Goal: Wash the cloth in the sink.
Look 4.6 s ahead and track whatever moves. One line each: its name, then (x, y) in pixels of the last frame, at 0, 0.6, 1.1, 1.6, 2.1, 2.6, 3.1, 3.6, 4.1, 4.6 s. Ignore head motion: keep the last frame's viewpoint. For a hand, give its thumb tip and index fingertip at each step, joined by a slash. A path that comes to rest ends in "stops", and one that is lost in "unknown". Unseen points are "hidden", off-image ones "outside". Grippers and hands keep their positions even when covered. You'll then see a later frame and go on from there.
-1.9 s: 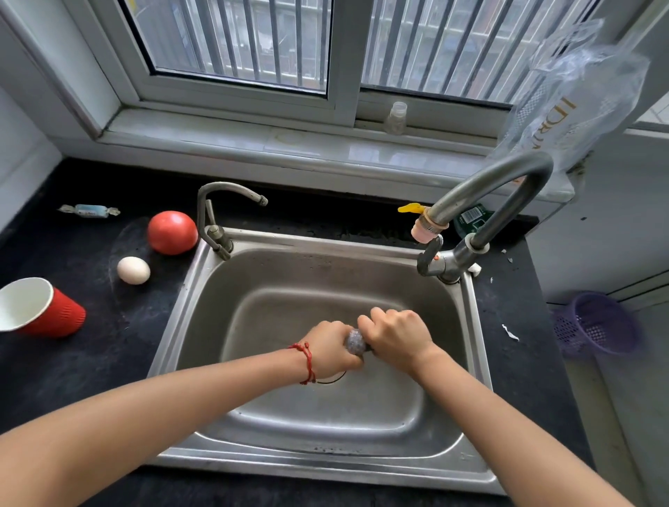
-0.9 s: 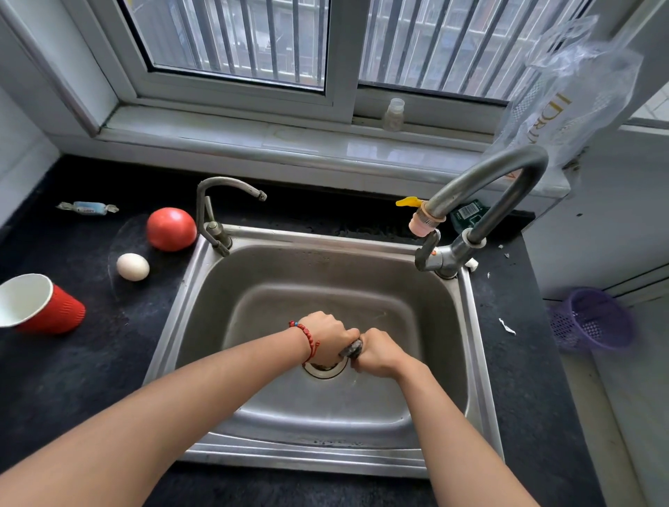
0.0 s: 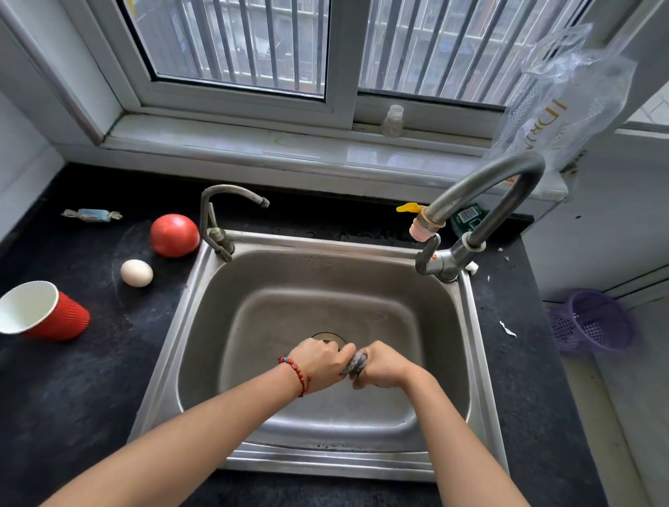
gray cloth: (356, 364) (356, 321) (354, 340) (354, 330) (351, 345) (349, 337) (347, 340) (354, 357) (331, 361) (307, 352)
left hand: (352, 360)/(344, 343) (368, 349)/(345, 349) (355, 339)/(355, 344) (304, 312)/(318, 319) (333, 326)/(335, 324) (302, 316)/(305, 315) (302, 288)/(331, 313) (302, 339)/(327, 324) (338, 347)/(341, 342) (292, 335)/(298, 323)
right hand: (358, 384)/(354, 377) (344, 321)/(353, 322) (375, 312)/(355, 313) (394, 310)/(381, 303) (374, 334)/(374, 320) (380, 331)/(380, 295) (413, 316)/(378, 304) (393, 350)/(383, 319) (361, 334)/(321, 362) (329, 350)/(326, 351)

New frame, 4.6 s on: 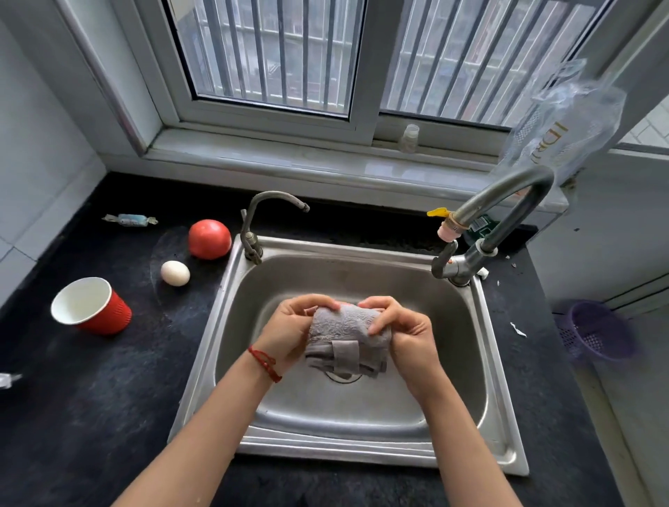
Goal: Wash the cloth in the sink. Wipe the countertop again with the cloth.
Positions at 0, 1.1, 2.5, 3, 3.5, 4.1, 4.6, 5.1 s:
gray cloth: (348, 339) (352, 445) hidden hidden hidden hidden hidden hidden
left hand: (331, 326)/(342, 312) (343, 449)/(332, 441) unknown
right hand: (366, 338)/(369, 335) (352, 433)/(348, 418) unknown

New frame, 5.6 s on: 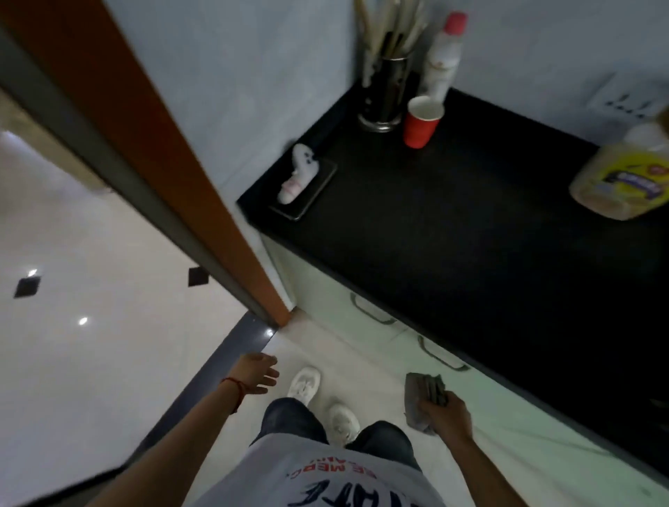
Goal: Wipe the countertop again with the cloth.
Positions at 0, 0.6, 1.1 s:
gray cloth: (424, 400) (444, 327) (510, 201)
left hand: (274, 360)/(277, 366) (375, 251)/(377, 248) (396, 227)/(389, 213)
right hand: (417, 397)/(428, 403) (438, 324)/(446, 325) (513, 192)/(517, 196)

